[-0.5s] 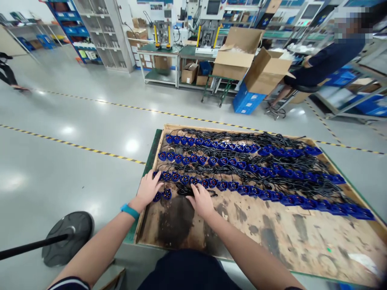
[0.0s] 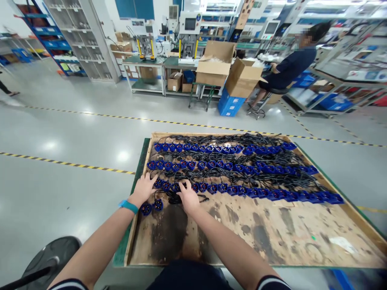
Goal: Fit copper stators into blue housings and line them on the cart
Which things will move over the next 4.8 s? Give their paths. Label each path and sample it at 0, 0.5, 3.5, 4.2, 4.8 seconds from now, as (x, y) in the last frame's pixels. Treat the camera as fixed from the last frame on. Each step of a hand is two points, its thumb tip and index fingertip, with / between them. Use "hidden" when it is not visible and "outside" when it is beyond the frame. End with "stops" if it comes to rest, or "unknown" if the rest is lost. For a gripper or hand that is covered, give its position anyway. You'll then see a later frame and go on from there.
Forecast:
left hand: (154, 188)/(156, 176) (156, 188)/(152, 176) outside unknown

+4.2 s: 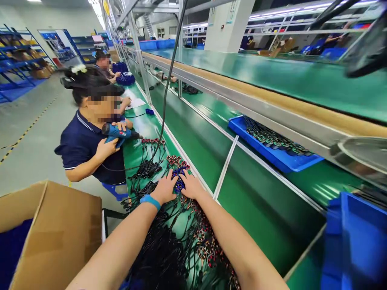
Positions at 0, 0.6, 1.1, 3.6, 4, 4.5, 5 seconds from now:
left hand: (174, 196)/(178, 177) (179, 190)/(180, 179) (179, 189)/(179, 181) unknown

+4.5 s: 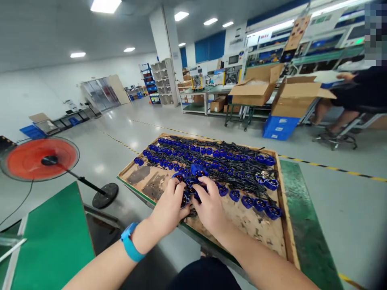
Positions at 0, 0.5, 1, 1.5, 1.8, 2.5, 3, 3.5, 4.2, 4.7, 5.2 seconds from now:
bunch of blue housings with cables: (190, 185) (173, 182) (157, 185) (158, 186) (160, 186) (159, 184) (152, 185) stops
blue housing with black cable: hidden hidden (158, 170) (158, 170) (158, 170) (160, 173) (162, 173) (144, 162) stops
blue housing with black cable: hidden hidden hidden hidden hidden hidden (160, 180) (147, 168) (145, 172) (143, 171) (149, 167)
left hand: (186, 203)/(189, 187) (167, 179)/(164, 173) (156, 181)/(151, 175) (146, 180)/(154, 172) (150, 183)/(157, 173) (153, 180)/(160, 179) (156, 182)/(160, 178) (146, 170)/(147, 167) (143, 167)/(148, 163) (140, 172)/(144, 164) (149, 167)/(151, 162)
right hand: (199, 195)/(192, 187) (171, 175)/(168, 174) (154, 176)/(152, 172) (169, 201)/(171, 187) (172, 188)/(172, 183) (163, 186)/(163, 189) (185, 189)/(185, 187) (165, 169)/(165, 169) (162, 170)/(163, 169) (159, 163)/(160, 163) (161, 165)/(161, 160)

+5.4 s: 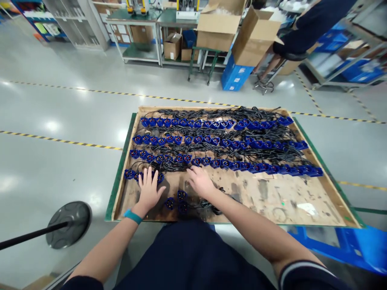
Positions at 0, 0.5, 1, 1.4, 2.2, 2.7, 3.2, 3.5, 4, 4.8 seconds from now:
blue housing with black cable: (171, 203) (179, 195) (180, 186) (174, 180) (168, 178) (168, 178) (169, 177) (168, 175) (166, 180) (171, 181)
left hand: (164, 187)/(159, 173) (170, 204)/(186, 192) (176, 194)/(178, 181) (180, 189)/(170, 178) (162, 169)/(159, 166) (160, 169)/(156, 164) (167, 175)/(159, 163) (167, 177)/(159, 163) (164, 184)/(159, 169) (170, 186)/(174, 179)
right hand: (191, 179)/(187, 171) (211, 206)/(211, 197) (206, 186)/(207, 186) (190, 188)/(190, 183) (175, 172)/(168, 164) (174, 171)/(168, 166) (174, 167)/(168, 160) (173, 174)/(167, 166) (173, 181)/(167, 178) (202, 175)/(198, 169)

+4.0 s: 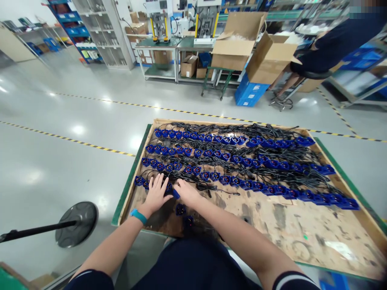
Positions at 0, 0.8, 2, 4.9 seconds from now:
left hand: (171, 195)/(168, 179) (177, 198)/(181, 191) (191, 224)/(191, 212) unknown
right hand: (180, 193)/(175, 189) (210, 190)/(206, 183) (232, 236)/(224, 224) unknown

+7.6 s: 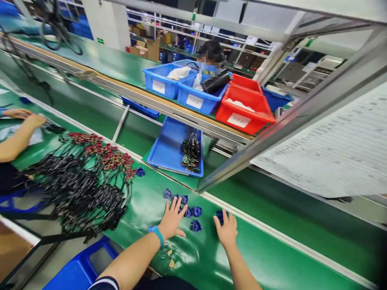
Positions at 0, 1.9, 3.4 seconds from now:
pile of empty blue housings: (191, 212) (168, 195) (168, 195)
bundle of copper stators with black cables: hidden (110, 202) (156, 228)
right hand: (217, 216)/(224, 210) (110, 201)/(107, 209) (163, 232)/(157, 240)

